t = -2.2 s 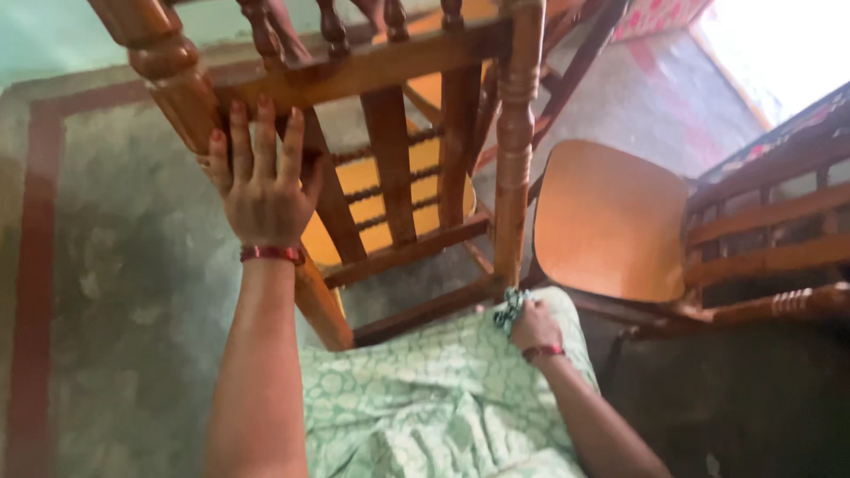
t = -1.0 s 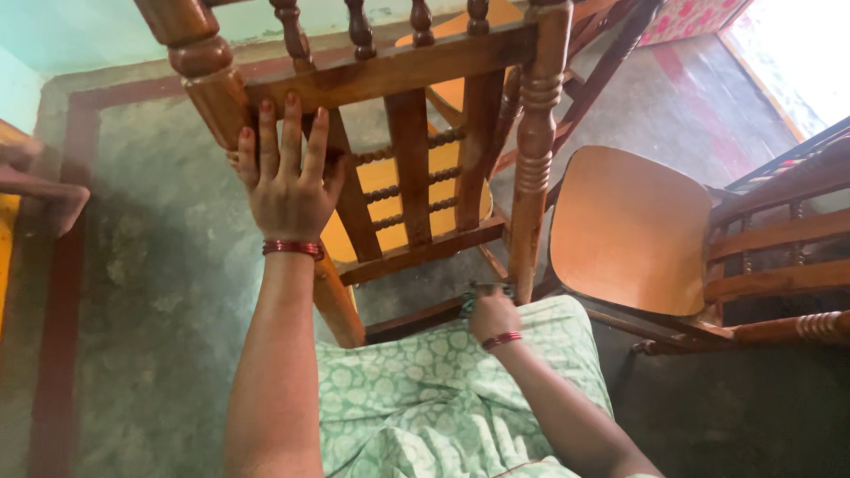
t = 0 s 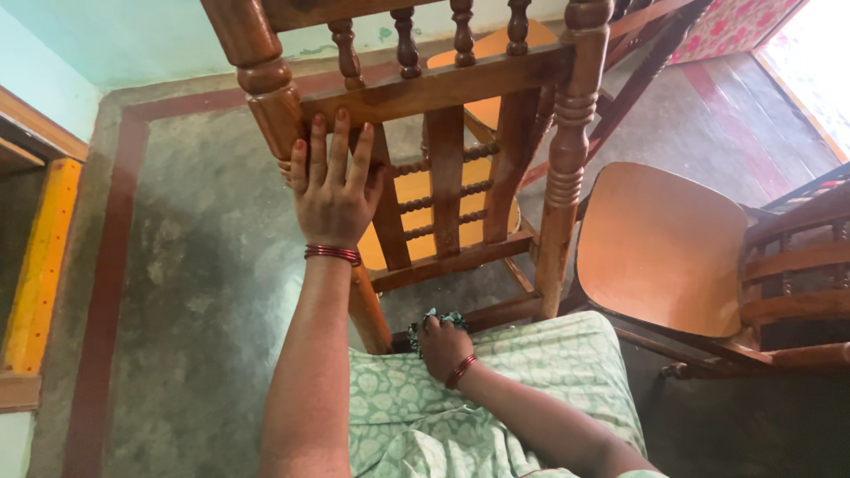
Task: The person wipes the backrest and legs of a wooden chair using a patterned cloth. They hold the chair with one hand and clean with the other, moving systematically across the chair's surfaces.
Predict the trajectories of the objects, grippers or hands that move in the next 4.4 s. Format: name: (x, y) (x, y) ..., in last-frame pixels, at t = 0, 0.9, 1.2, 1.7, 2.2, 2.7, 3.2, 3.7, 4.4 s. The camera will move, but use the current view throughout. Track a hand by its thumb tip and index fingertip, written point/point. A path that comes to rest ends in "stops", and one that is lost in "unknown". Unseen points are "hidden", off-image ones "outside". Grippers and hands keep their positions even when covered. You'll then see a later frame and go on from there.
green and black patterned cloth: (434, 328) (452, 179) (450, 242) (456, 296) (426, 335) (459, 225) (416, 130) (504, 194) (568, 142)
left hand: (380, 160)/(367, 122) (382, 164)/(367, 125) (382, 166)/(367, 126) (379, 164)/(367, 125) (378, 166)/(368, 127) (379, 170)/(367, 130) (373, 171)/(362, 133) (375, 174)/(364, 133) (364, 167)/(319, 129)
right hand: (431, 346)/(425, 331) (450, 211)/(446, 174) (447, 263)/(437, 241) (456, 309)/(457, 288) (440, 343)/(433, 313) (455, 243)/(452, 211) (433, 163)/(416, 129) (503, 213)/(517, 186) (554, 180)/(593, 130)

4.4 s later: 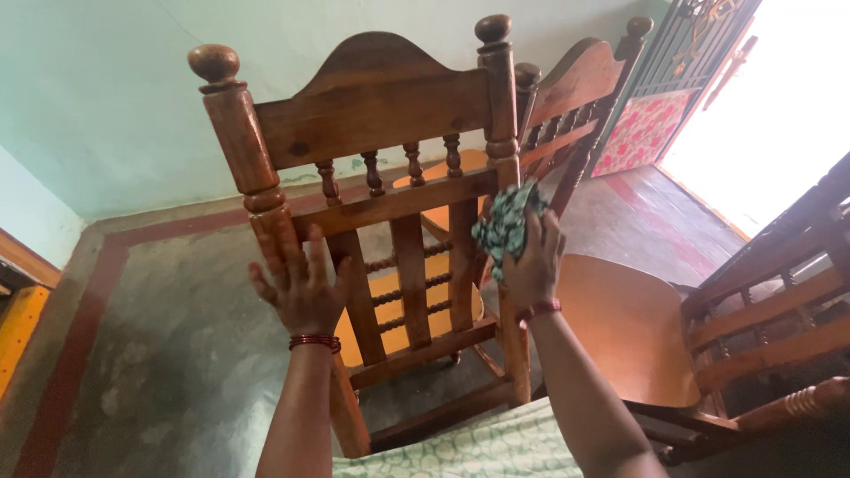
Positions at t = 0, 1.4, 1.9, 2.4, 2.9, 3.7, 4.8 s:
green and black patterned cloth: (507, 224) (518, 366) (466, 388) (382, 383) (308, 368) (293, 274) (304, 279)
left hand: (343, 254)/(307, 225) (335, 306)/(315, 305) (381, 379)/(319, 367) (388, 405)/(397, 385) (304, 361)/(313, 366) (319, 282)/(284, 264) (337, 285)/(268, 280)
right hand: (502, 255)/(524, 214) (504, 371)/(529, 371) (461, 391)/(468, 386) (393, 408)/(386, 371) (380, 260)/(381, 220) (388, 211)/(398, 185) (385, 212)/(396, 186)

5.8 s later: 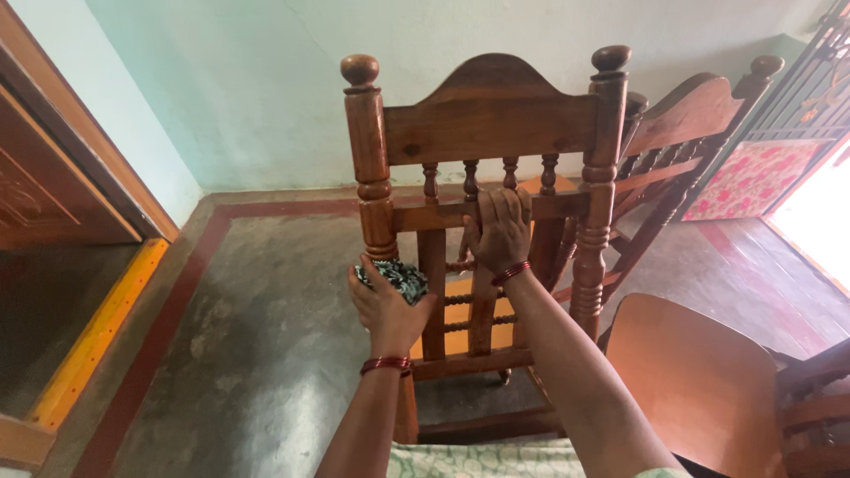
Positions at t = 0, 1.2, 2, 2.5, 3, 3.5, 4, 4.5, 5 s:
green and black patterned cloth: (397, 280) (397, 367) (388, 297) (402, 417) (384, 302) (386, 316) (400, 388) (395, 415) (413, 383)
left hand: (422, 297)/(357, 255) (419, 374)/(371, 340) (412, 294)/(362, 258) (421, 410)/(382, 382) (410, 286)/(363, 263) (408, 302)/(382, 289) (421, 381)/(388, 365) (409, 400)/(379, 394) (410, 358)/(418, 354)
right hand: (467, 217)/(482, 192) (466, 216)/(482, 191) (470, 216)/(484, 193) (469, 217)/(483, 193) (469, 218)/(485, 194) (470, 217)/(484, 194) (470, 216)/(483, 191) (470, 213)/(483, 187) (415, 383)/(411, 343)

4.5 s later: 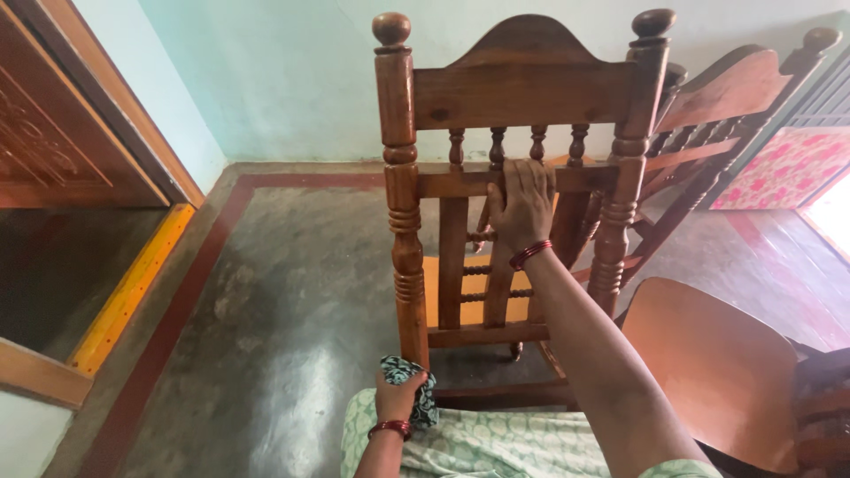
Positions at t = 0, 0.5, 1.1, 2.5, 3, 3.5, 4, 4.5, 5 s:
green and black patterned cloth: (409, 385) (429, 354) (482, 329) (599, 70) (631, 175) (596, 318) (607, 312) (621, 218) (622, 228)
left hand: (423, 372)/(394, 365) (427, 330)/(435, 327) (453, 300)/(425, 260) (424, 251)/(428, 219) stops
right hand: (493, 187)/(508, 160) (432, 353)/(428, 316) (476, 345)/(481, 310) (601, 94)/(565, 61) (614, 205)/(615, 171) (567, 346)/(570, 319) (597, 329)/(625, 306) (596, 227)/(651, 196) (600, 240)/(645, 216)

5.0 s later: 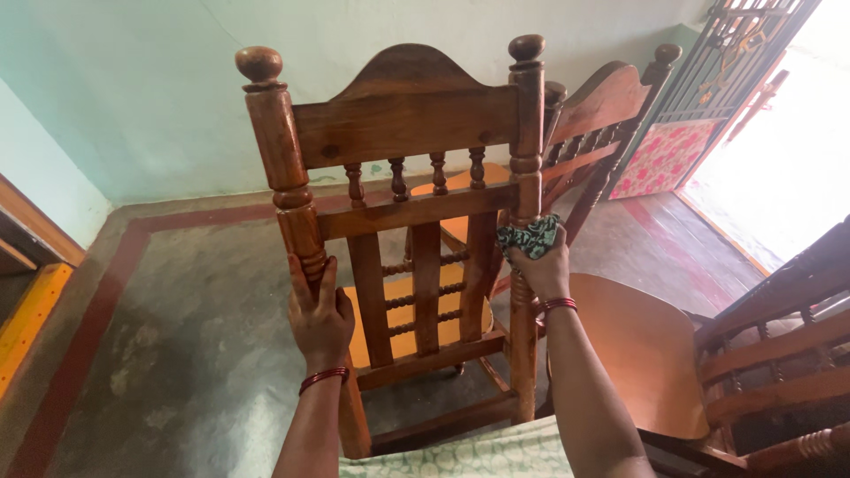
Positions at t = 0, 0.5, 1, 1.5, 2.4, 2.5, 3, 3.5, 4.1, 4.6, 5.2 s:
green and black patterned cloth: (530, 238) (531, 322) (549, 290) (517, 282) (528, 330) (530, 318) (528, 286) (526, 375) (528, 268) (509, 369) (533, 347)
right hand: (512, 251)/(548, 224) (519, 334)/(534, 314) (531, 301)/(566, 274) (497, 290)/(541, 255) (509, 330)/(555, 310) (506, 324)/(556, 304) (506, 295)/(549, 280) (520, 382)/(542, 366) (525, 289)/(547, 252) (507, 392)/(505, 357) (514, 368)/(509, 354)

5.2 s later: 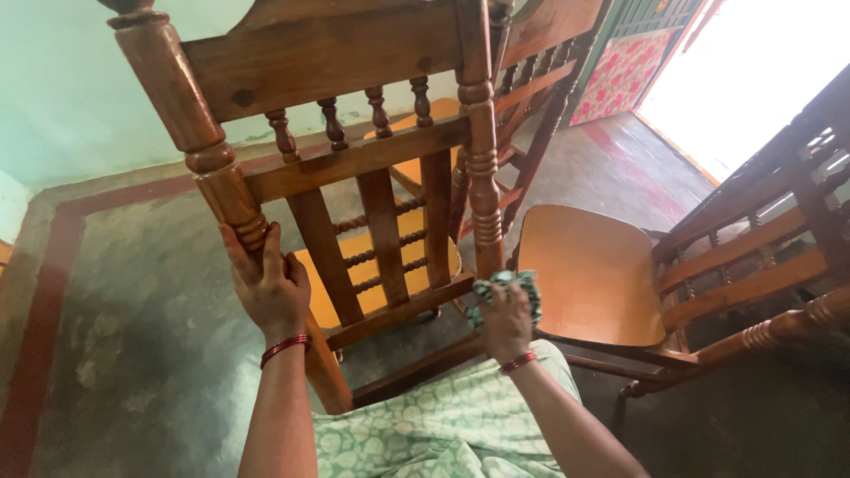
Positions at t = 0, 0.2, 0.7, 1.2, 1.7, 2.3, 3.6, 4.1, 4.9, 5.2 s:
green and black patterned cloth: (505, 296) (459, 338) (389, 382) (446, 355) (417, 384) (424, 423) (407, 304) (431, 226) (441, 295) (401, 277)
right hand: (488, 319)/(481, 305) (445, 365)/(435, 344) (393, 407)/(366, 387) (459, 376)/(435, 353) (425, 413)/(400, 392) (426, 445)/(415, 413) (413, 329)/(394, 316) (427, 252)/(416, 232) (438, 329)/(426, 303) (410, 304)/(398, 271)

